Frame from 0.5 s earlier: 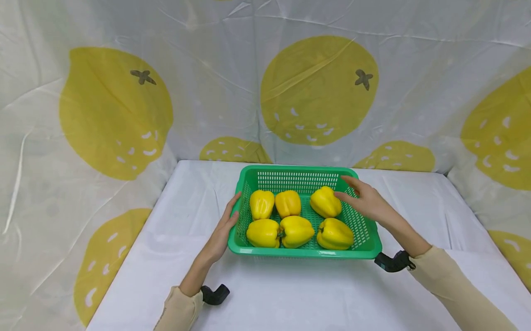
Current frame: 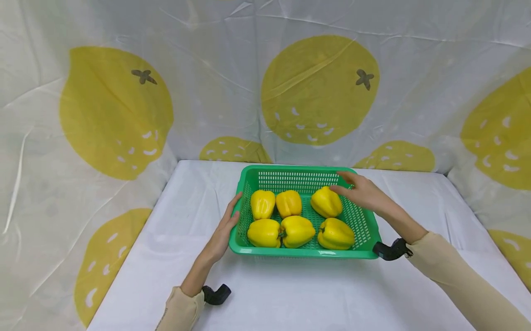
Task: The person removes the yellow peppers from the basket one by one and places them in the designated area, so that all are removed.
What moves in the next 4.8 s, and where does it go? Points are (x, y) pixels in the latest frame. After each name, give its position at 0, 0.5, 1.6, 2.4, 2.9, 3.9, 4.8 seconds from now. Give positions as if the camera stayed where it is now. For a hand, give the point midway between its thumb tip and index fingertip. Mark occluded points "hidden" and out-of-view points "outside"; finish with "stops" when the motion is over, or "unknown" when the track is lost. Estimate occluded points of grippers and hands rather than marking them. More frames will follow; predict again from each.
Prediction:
yellow bell pepper: (326, 202) (326, 202) (322, 201) (336, 182) (367, 174) (394, 189) (393, 196)
right hand: (329, 180) (321, 183) (311, 195) (328, 173) (363, 166) (392, 178) (391, 186)

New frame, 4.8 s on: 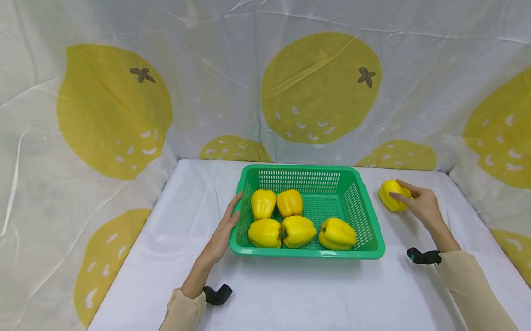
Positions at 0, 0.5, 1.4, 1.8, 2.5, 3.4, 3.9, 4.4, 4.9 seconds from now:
right hand: (392, 185) (397, 173) (333, 153) (303, 166) (290, 183) (286, 198) stops

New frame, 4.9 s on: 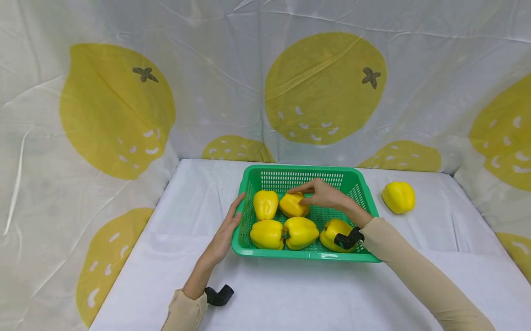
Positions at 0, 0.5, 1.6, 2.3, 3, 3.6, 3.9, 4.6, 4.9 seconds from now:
orange-yellow bell pepper: (295, 204) (295, 204) (294, 204) (295, 205) (299, 195) (343, 178) (371, 175) (419, 175) (428, 180)
right hand: (288, 200) (288, 196) (285, 204) (285, 205) (290, 192) (338, 174) (367, 170) (416, 169) (425, 173)

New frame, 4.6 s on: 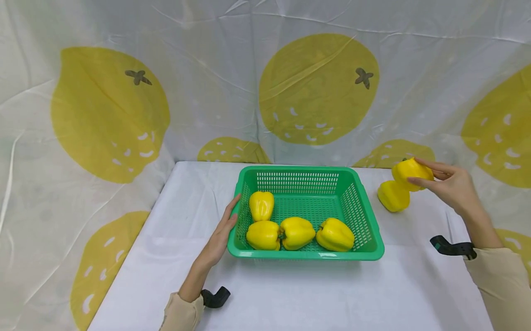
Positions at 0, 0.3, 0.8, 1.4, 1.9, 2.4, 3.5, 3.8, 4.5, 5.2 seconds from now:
orange-yellow bell pepper: (412, 174) (421, 179) (428, 188) (424, 198) (423, 199) (421, 198) stops
right hand: (410, 168) (419, 171) (427, 181) (423, 190) (422, 191) (419, 190) (368, 154) (338, 152) (286, 159) (262, 174)

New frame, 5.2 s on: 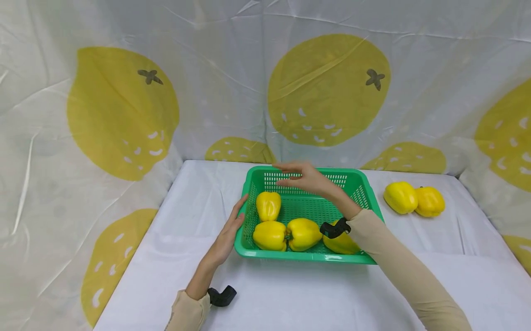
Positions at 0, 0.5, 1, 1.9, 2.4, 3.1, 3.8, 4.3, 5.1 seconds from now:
right hand: (270, 175) (263, 187) (261, 201) (264, 201) (269, 199) (272, 199) (272, 197) (266, 201) (261, 204)

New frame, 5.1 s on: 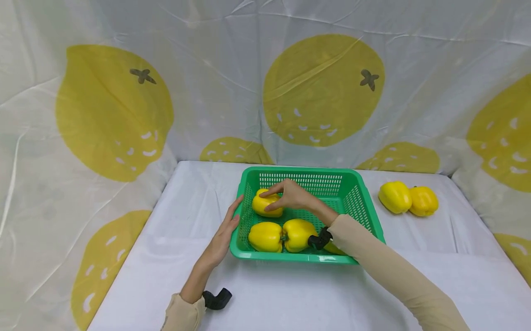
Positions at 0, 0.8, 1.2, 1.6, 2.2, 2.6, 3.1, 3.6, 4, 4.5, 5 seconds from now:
yellow bell pepper: (268, 203) (269, 203) (273, 199) (285, 193) (319, 182) (349, 180) (382, 183) (411, 190) (431, 192) (450, 191) (461, 197)
right hand: (257, 204) (256, 204) (262, 197) (273, 190) (310, 176) (342, 174) (379, 177) (409, 182) (428, 183) (447, 183) (457, 189)

